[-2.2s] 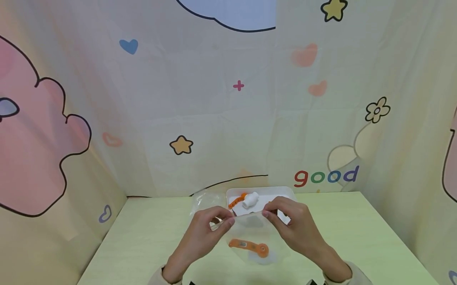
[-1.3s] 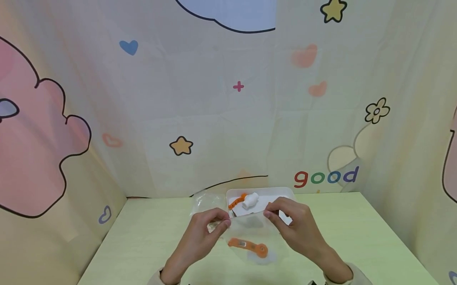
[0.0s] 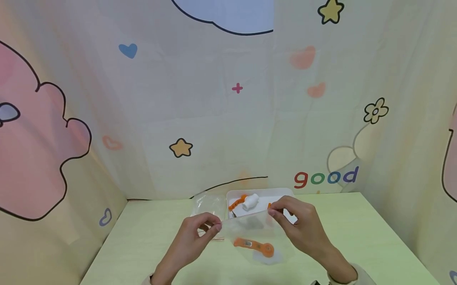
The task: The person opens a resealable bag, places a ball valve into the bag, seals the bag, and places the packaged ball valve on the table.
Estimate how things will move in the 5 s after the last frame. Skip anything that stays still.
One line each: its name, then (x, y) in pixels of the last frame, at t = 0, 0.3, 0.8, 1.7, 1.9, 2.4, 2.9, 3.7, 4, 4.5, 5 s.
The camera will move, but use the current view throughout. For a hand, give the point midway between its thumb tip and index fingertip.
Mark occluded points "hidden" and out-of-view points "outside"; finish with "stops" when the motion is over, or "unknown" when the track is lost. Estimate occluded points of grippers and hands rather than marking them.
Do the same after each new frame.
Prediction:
clear zip bag containing an orange-handled white valve: (253, 240) (244, 243) (229, 249) (205, 268) (200, 274) (202, 268) (205, 269) (207, 266) stops
left hand: (223, 221) (218, 220) (205, 224) (179, 246) (173, 253) (182, 244) (189, 244) (190, 236) (190, 233) (202, 226) (215, 219)
right hand: (268, 209) (266, 214) (256, 225) (233, 245) (230, 254) (227, 243) (230, 241) (232, 237) (238, 230) (250, 223) (256, 227)

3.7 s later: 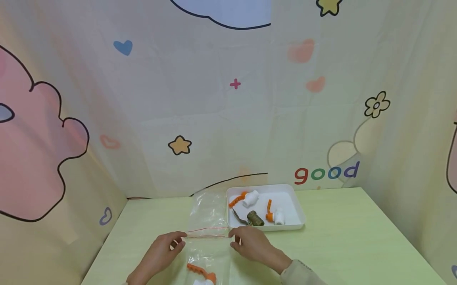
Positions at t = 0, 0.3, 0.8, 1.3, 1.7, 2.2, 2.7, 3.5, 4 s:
clear zip bag with red seal: (208, 214) (208, 214) (208, 214) (208, 214) (208, 214) (208, 214) (209, 213) (202, 205) (208, 202)
left hand: (190, 234) (190, 231) (202, 224) (215, 217) (217, 216) (216, 219) (212, 214) (205, 192) (215, 190)
right hand: (232, 235) (238, 228) (250, 221) (256, 225) (259, 230) (262, 241) unknown

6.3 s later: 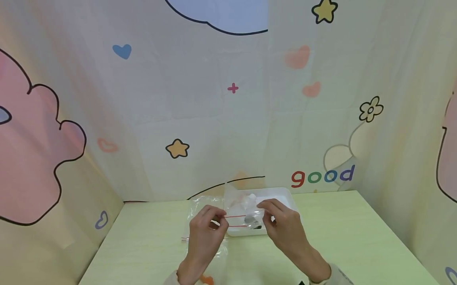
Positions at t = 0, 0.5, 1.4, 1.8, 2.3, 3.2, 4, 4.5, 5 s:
clear zip bag with red seal: (242, 209) (241, 214) (231, 223) (228, 226) (229, 229) (230, 234) (230, 237) stops
brass ball valve with dark lever: (250, 221) (250, 221) (250, 221) (250, 221) (250, 221) (250, 221) hidden hidden (236, 211)
left hand: (225, 213) (226, 215) (215, 218) (214, 220) (214, 221) (216, 223) stops
right hand: (263, 207) (261, 213) (254, 205) (253, 204) (244, 200) (236, 210) (232, 213) (233, 211) (236, 207)

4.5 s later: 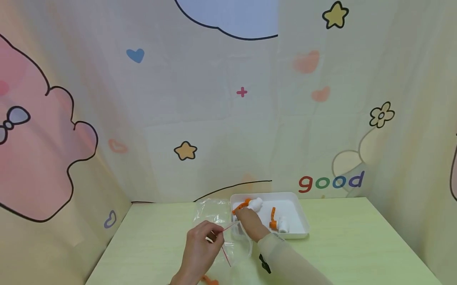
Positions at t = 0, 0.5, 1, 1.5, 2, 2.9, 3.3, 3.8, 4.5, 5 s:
clear zip bag with red seal: (237, 241) (239, 242) (240, 241) (239, 240) (240, 237) (241, 228) (243, 227) (245, 231) (248, 236) (249, 238)
brass ball valve with dark lever: hidden (244, 214) (266, 225) (273, 225) (271, 220) (283, 200) (290, 201) (291, 215) (272, 229) (264, 234)
left hand: (225, 228) (226, 229) (228, 228) (227, 227) (228, 224) (230, 219) (233, 216) (237, 214) (243, 215) (246, 215)
right hand: (239, 214) (243, 210) (252, 206) (264, 204) (267, 203) (280, 191) (287, 195) (288, 209) (267, 216) (260, 221)

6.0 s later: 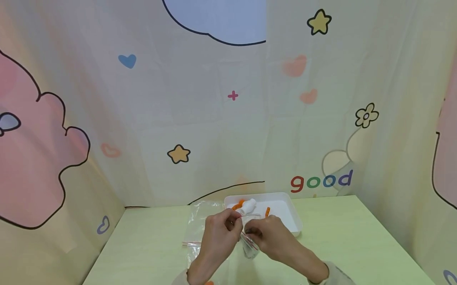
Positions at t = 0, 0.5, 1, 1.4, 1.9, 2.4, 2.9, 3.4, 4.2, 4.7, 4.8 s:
clear zip bag with red seal: (246, 240) (245, 243) (241, 245) (240, 243) (239, 242) (240, 244) (246, 247) (251, 249) stops
brass ball valve with dark lever: (250, 245) (247, 253) (239, 258) (238, 256) (236, 252) (239, 254) (247, 256) (258, 261) (256, 264) (250, 264) (251, 263)
left hand: (242, 216) (243, 216) (239, 215) (237, 214) (235, 211) (237, 212) (234, 210) (234, 210) (255, 221) stops
right hand: (247, 230) (250, 236) (248, 236) (253, 233) (251, 248) (249, 236) (254, 225) (261, 221) (260, 221) stops

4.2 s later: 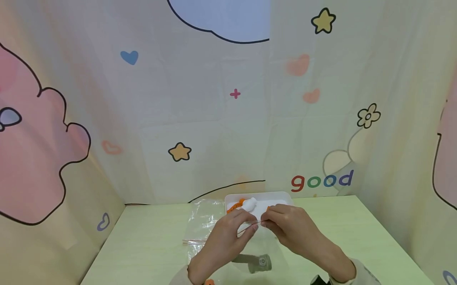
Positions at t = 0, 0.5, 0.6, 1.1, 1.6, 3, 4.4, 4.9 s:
left hand: (257, 220) (255, 220) (255, 220) (252, 220) (252, 221) (247, 224) (244, 229) (243, 228)
right hand: (262, 220) (259, 221) (259, 221) (262, 219) (261, 221) (264, 220) (269, 220) (271, 220)

